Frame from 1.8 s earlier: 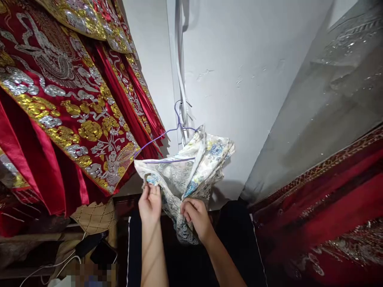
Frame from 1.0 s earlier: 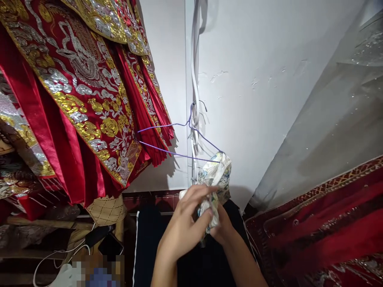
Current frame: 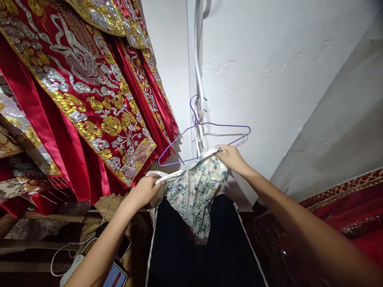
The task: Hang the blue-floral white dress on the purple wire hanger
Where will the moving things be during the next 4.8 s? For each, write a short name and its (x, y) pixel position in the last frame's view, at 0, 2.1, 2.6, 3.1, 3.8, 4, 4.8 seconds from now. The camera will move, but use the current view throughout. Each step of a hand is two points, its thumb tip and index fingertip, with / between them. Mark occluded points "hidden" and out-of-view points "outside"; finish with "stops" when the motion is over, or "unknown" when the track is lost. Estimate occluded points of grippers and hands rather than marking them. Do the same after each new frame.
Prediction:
blue-floral white dress: (191, 190) (201, 214) (166, 230) (199, 178) (189, 175) (191, 176) (197, 167)
purple wire hanger: (202, 139) (177, 165) (195, 171) (207, 136) (203, 140) stops
left hand: (164, 182)/(164, 186) (187, 166)/(191, 165) (200, 163)/(202, 141) unknown
right hand: (214, 153)/(211, 155) (205, 162)/(197, 156) (199, 189)/(205, 153) (230, 155)/(233, 124) (198, 199)/(198, 207) (202, 200)/(202, 206) (212, 185)/(213, 194)

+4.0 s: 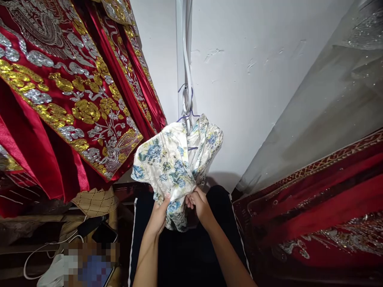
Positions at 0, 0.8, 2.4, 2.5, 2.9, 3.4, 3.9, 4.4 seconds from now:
blue-floral white dress: (178, 167) (184, 158) (185, 161) (185, 163) (195, 173) (205, 179) (188, 192) (193, 188)
left hand: (168, 194)/(167, 185) (192, 199)/(192, 204) (132, 117)/(135, 120) (130, 149)/(135, 153) (168, 181)/(169, 180) (204, 189)/(206, 174) (175, 190)/(165, 199) unknown
right hand: (188, 190)/(188, 195) (197, 175)/(198, 183) (193, 158)/(194, 168) (194, 174)/(194, 185) (202, 200)/(205, 212) (200, 179)/(190, 183) (201, 150)/(194, 138) (219, 157)/(212, 152)

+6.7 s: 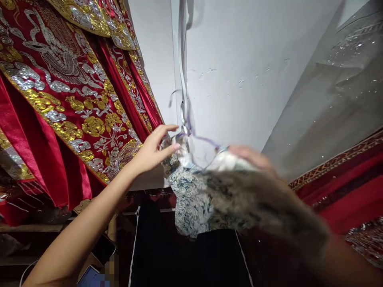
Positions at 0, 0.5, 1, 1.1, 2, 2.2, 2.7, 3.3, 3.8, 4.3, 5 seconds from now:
blue-floral white dress: (221, 199) (151, 238) (185, 174) (185, 176) (174, 178) (174, 177) (177, 172) (184, 175) (179, 174) (190, 178) (188, 216)
purple wire hanger: (200, 150) (152, 176) (187, 123) (189, 137) (178, 140) stops
left hand: (180, 146)/(181, 134) (156, 142)/(147, 179) (139, 165)/(155, 163) (148, 179)/(158, 177) (171, 213)/(167, 196) (170, 215)/(165, 197) (177, 207)/(169, 199) (188, 199)/(188, 200) (170, 145)/(171, 145) (150, 184)/(157, 184) (186, 187)/(189, 171)
right hand: (228, 162)/(214, 159) (179, 181)/(178, 151) (211, 130)/(208, 109) (219, 144)/(215, 120) (186, 192)/(187, 201) (185, 191)/(186, 196) (185, 203)/(191, 212) (184, 140)/(183, 148) (185, 159)/(185, 167) (194, 191)/(192, 202) (188, 190)/(181, 194)

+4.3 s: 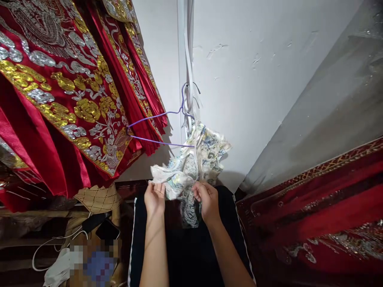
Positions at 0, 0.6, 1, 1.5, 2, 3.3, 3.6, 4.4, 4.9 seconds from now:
blue-floral white dress: (193, 169) (191, 208) (202, 186) (185, 178) (184, 183) (199, 163) (187, 205) (187, 163) (188, 169)
purple wire hanger: (177, 128) (177, 128) (177, 128) (177, 128) (194, 129) (178, 112) (167, 154) (210, 112) (192, 125)
left hand: (151, 174)/(159, 175) (190, 179)/(194, 162) (195, 210)/(190, 203) (154, 164)/(151, 169) (163, 131)/(166, 130) (166, 110)/(161, 118) (175, 137)/(174, 129) (153, 159)/(163, 157) (187, 194)/(183, 184)
right hand: (197, 182)/(195, 193) (192, 181)/(184, 185) (206, 151)/(200, 148) (208, 141)/(211, 147) (204, 152)/(202, 144) (227, 96)/(199, 117) (189, 157)/(180, 145) (218, 138)/(234, 106) (205, 182)/(200, 177)

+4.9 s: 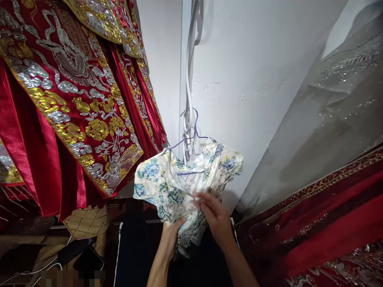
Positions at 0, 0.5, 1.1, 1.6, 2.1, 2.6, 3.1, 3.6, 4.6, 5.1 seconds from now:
blue-floral white dress: (186, 187) (178, 186) (194, 188) (191, 190) (179, 185) (188, 196) (193, 241) (181, 211) (205, 197) (202, 194)
purple wire hanger: (191, 153) (191, 153) (191, 153) (191, 153) (191, 153) (191, 153) (191, 153) (191, 153) (213, 149) (196, 147)
left hand: (185, 215)/(180, 204) (172, 215)/(157, 206) (191, 220)/(192, 228) (192, 167)/(193, 158) (126, 155)/(137, 153) (148, 201)/(152, 203) (181, 203)/(193, 209) (157, 217)/(145, 223) (171, 156)/(173, 158) (161, 138)/(154, 141)
right hand: (203, 202)/(198, 196) (194, 211)/(198, 227) (201, 166)/(198, 175) (202, 157)/(197, 165) (193, 198)/(192, 209) (190, 207)/(188, 219) (188, 234)/(185, 228) (197, 167)/(190, 167) (256, 169)/(269, 146) (228, 145)/(227, 152)

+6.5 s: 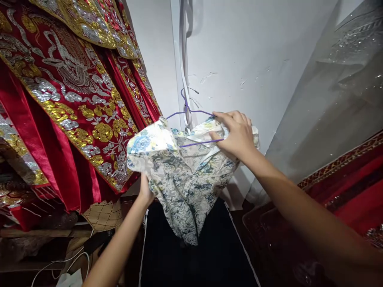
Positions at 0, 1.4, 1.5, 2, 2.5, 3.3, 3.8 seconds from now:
blue-floral white dress: (187, 175) (178, 181) (178, 181) (185, 171) (187, 171) (185, 173) (195, 181)
purple wire hanger: (189, 128) (185, 144) stops
left hand: (147, 165)/(158, 160) (186, 214)/(181, 200) (183, 212)/(178, 200) (191, 214)/(189, 210) (195, 214)/(195, 221) (161, 145)/(162, 142) (161, 189)/(165, 187)
right hand: (213, 131)/(213, 113) (192, 203)/(193, 210) (193, 204)/(195, 212) (189, 210)/(191, 223) (189, 150)/(189, 159) (190, 168)/(194, 178) (197, 205)/(202, 219)

